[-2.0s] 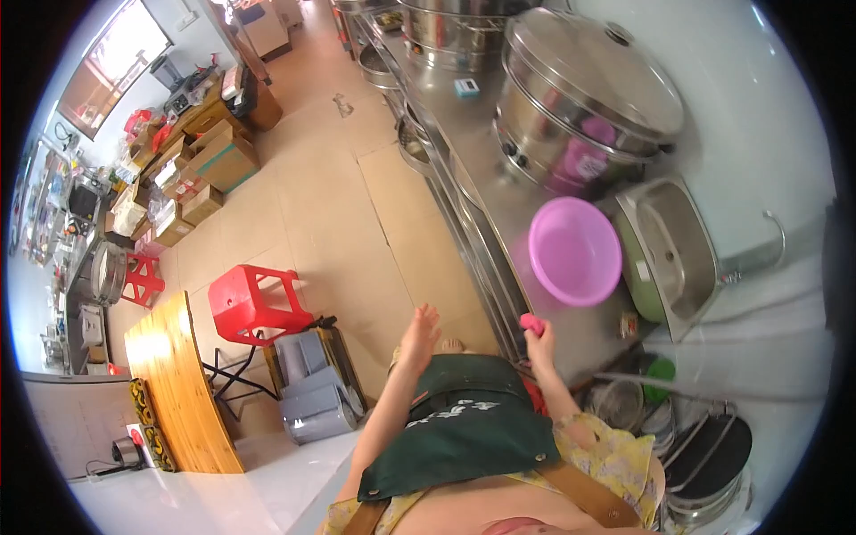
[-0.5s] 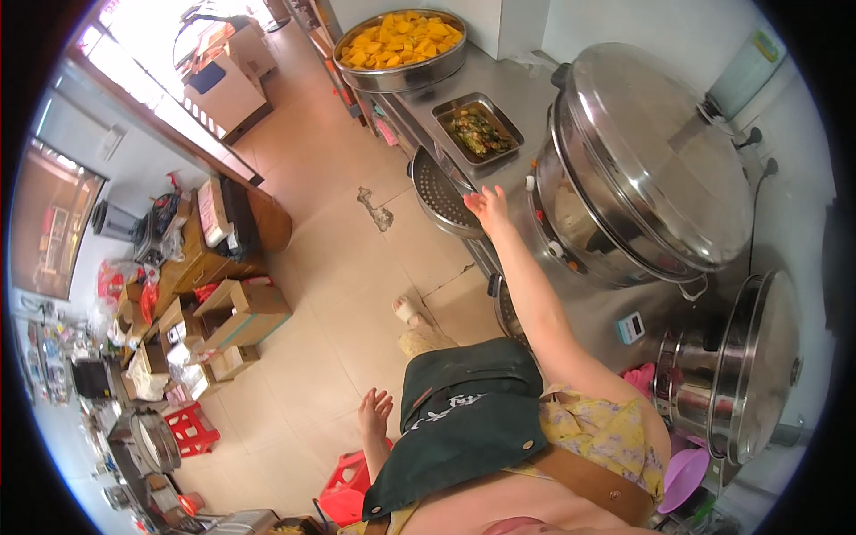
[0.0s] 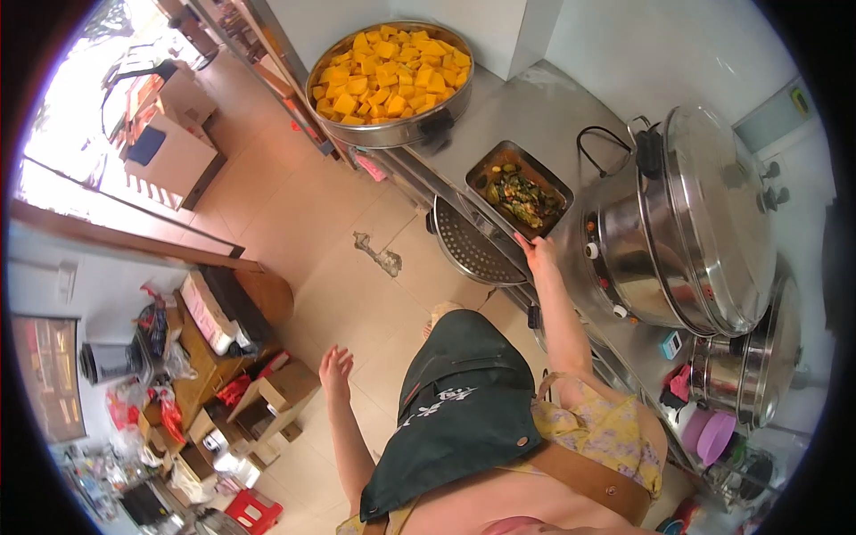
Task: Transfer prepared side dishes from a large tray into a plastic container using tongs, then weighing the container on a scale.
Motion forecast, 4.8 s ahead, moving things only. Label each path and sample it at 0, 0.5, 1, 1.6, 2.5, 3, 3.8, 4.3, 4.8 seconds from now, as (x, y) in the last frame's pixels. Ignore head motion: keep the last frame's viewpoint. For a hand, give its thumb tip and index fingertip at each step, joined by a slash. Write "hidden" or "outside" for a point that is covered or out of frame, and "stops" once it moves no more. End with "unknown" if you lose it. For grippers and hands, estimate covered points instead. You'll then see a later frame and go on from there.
steel tray of cucumber salad with chopped garlic: (519, 193) (376, 182) (198, 134) (179, 96) (190, 55) (182, 43) (157, 57) stops
left hand: (333, 351)/(337, 346) (312, 200)/(328, 197) (198, 177)/(207, 170) (181, 119)/(186, 122) (183, 71)/(190, 72) (177, 57)/(183, 57) (161, 66)/(162, 72) (179, 55)/(179, 60) (175, 54)/(176, 60)
right hand: (531, 241)/(535, 228) (453, 229)/(446, 215) (261, 112)/(263, 119) (211, 88)/(214, 93) (210, 44)/(211, 48) (197, 34)/(198, 38) (158, 56)/(158, 60) (147, 82)/(145, 84) (149, 86)/(148, 87)

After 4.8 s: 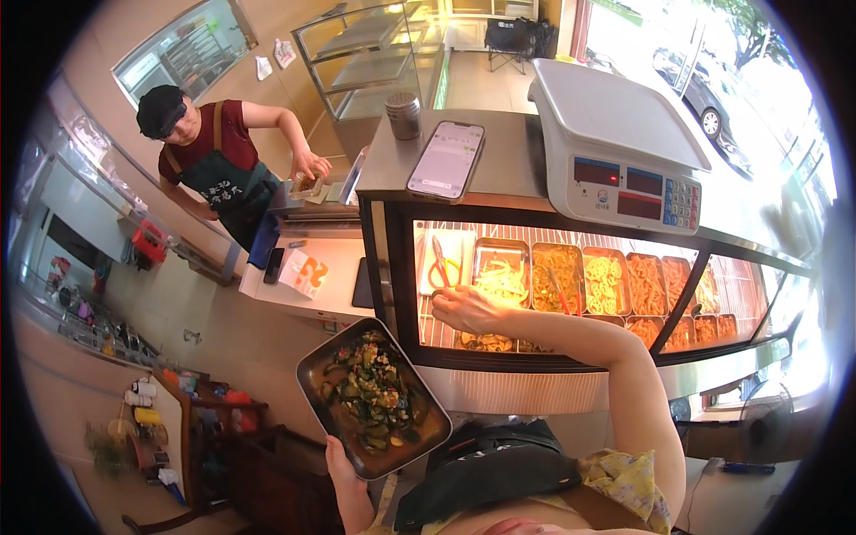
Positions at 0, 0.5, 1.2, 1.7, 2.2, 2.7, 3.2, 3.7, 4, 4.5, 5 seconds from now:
steel tray of cucumber salad with chopped garlic: (373, 397) (386, 396) (431, 383) (453, 371) (486, 355) (539, 346) (554, 332) (595, 320) (592, 320) (582, 311) (524, 337)
steel tray of dark cucumber slices in sauce: (486, 341) (486, 341) (486, 341) (486, 341) (486, 341) (486, 341) (486, 341) (482, 346) (480, 353) (479, 319) (483, 278)
sliding glass door with black frame: (552, 288) (602, 290) (698, 299) (716, 299) (719, 307) stops
left hand: (327, 435)/(345, 423) (342, 437)/(360, 422) (386, 422)/(403, 408) (407, 403)/(423, 392) (438, 374)/(450, 368) (489, 347)/(496, 342) (515, 329)/(517, 325) (450, 337)/(450, 333) (447, 346)/(446, 344) (439, 313)/(439, 312) (443, 275)/(441, 268)
right hand: (444, 317)/(446, 312) (512, 327)/(506, 316) (598, 281)/(594, 260) (641, 282)/(647, 269) (592, 319)/(584, 317) (583, 350)/(574, 349) (595, 347)/(585, 344) (635, 347)/(625, 340) (630, 343)/(621, 336) (617, 324)/(610, 323) (554, 340)/(552, 343)

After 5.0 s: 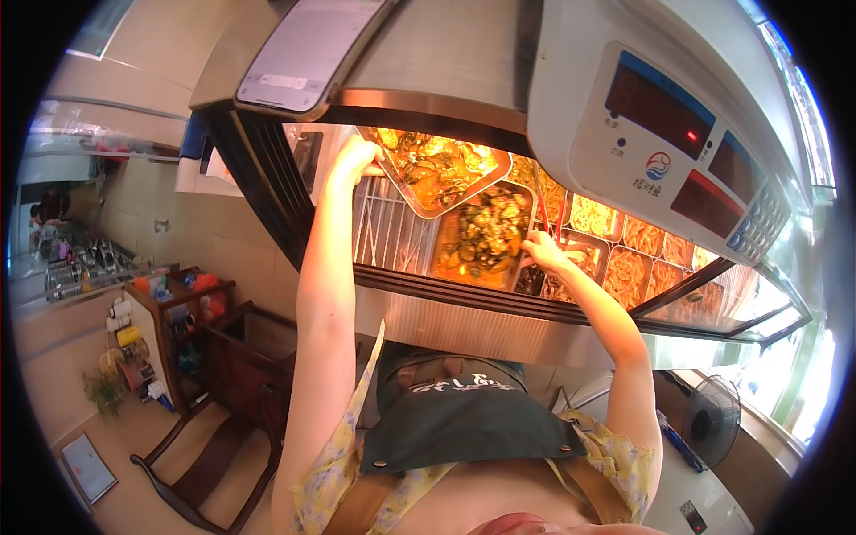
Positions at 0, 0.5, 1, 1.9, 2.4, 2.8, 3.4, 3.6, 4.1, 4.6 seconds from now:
steel tray of cucumber salad with chopped garlic: (484, 237) (450, 234) (421, 231) (438, 231) stops
steel tray of dark cucumber slices in sauce: (435, 163) (441, 196) (388, 339) (236, 329) (219, 294) (195, 237) (208, 96) (223, 83) (247, 71) (230, 66)
left hand: (383, 156)/(384, 145) (371, 206)/(377, 195) (335, 379)/(336, 359) (237, 357)/(238, 348) (225, 324)/(227, 318) (196, 270)/(199, 264) (192, 104)/(197, 102) (206, 83)/(210, 81) (228, 69)/(229, 70) (218, 237)/(215, 240)
right hand: (520, 246)/(519, 247) (454, 251)/(451, 247) (458, 260)/(457, 256) (495, 213)/(480, 207) (400, 262)/(381, 254) (365, 263)/(348, 249) (276, 296)/(268, 280) (271, 310)/(267, 290) (265, 302)/(263, 282) (349, 369)/(360, 382)

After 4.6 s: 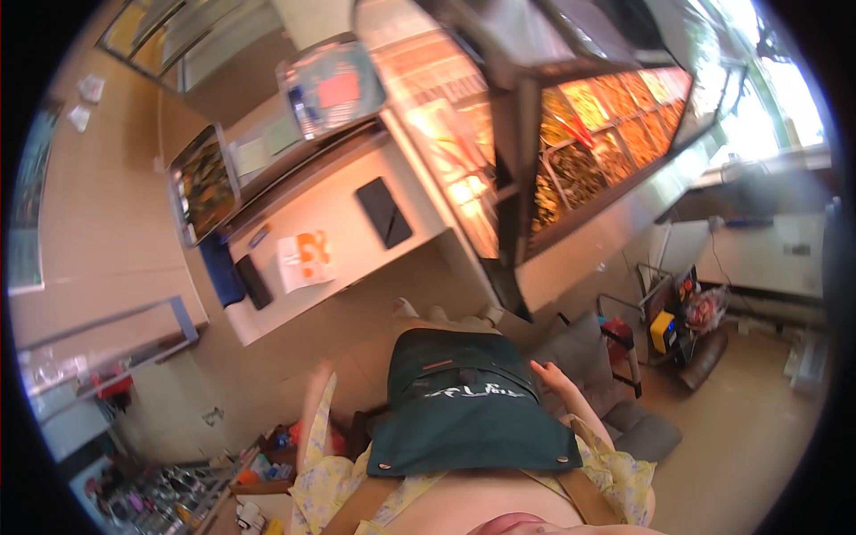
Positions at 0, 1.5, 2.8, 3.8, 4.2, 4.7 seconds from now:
clear plastic container: hidden hidden hidden (754, 46) (766, 66) (728, 117)
left hand: (316, 360)/(309, 368) (579, 204)/(572, 203) (578, 178)/(577, 180) (670, 187)/(671, 176) (710, 153)/(708, 149) (736, 118)/(736, 107)
right hand: (533, 364)/(541, 370) (660, 274)/(655, 264) (731, 144)/(728, 142) (756, 48)/(761, 46) (775, 74)/(761, 61) (734, 106)/(720, 117)

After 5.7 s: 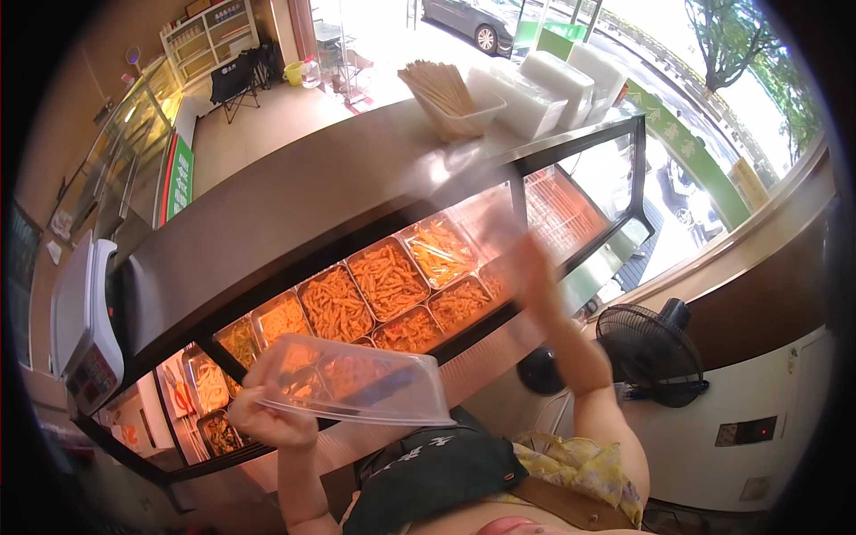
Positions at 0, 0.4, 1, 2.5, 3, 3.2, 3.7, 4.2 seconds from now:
clear plastic container: (350, 381) (318, 401) (316, 445) (189, 444) (165, 437) stops
metal tongs with red handles: (246, 389) (246, 389) (246, 389) (279, 364) (262, 401) (239, 437) (237, 432) (239, 442)
left hand: (277, 391)/(270, 390) (254, 416)/(248, 416) (280, 467)/(260, 468) (189, 467)/(175, 468) (165, 454)/(151, 454) stops
right hand: (518, 226)/(503, 211) (563, 73)/(569, 64) (347, 432)/(318, 404) (283, 380)/(295, 369) (271, 406)/(263, 392) (251, 432)/(248, 427) (246, 432)/(248, 429) (253, 445)/(250, 441)

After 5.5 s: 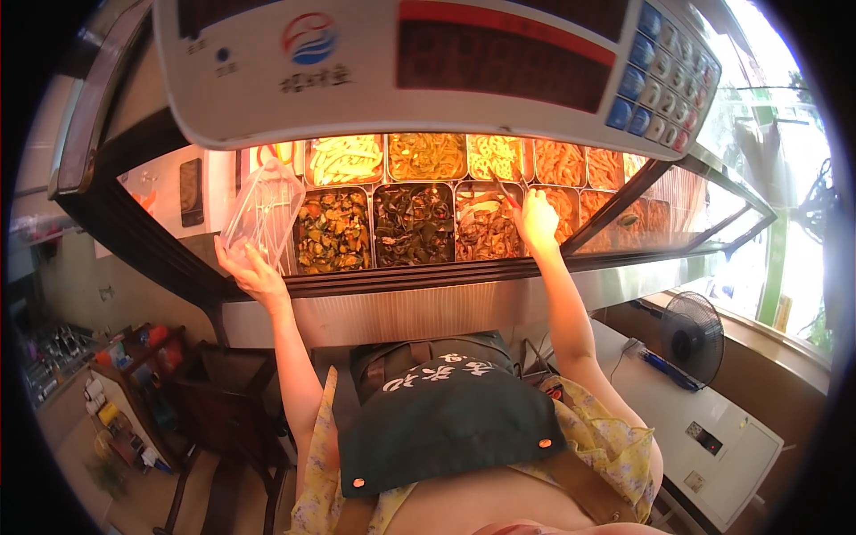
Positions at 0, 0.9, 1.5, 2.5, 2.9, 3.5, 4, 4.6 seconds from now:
clear plastic container: (263, 214) (259, 240) (268, 236) (277, 260) (279, 264) (283, 264) (268, 223) (274, 214)
metal tongs with red handles: (510, 198) (502, 190) hidden hidden hidden hidden (433, 224) (423, 225)
right hand: (513, 204)/(530, 197) (495, 184)/(504, 183) (468, 186)/(488, 187) (482, 175)/(485, 176) (492, 182)/(492, 183) (495, 184)/(511, 180) (441, 237)/(452, 233) (443, 234)/(437, 217)

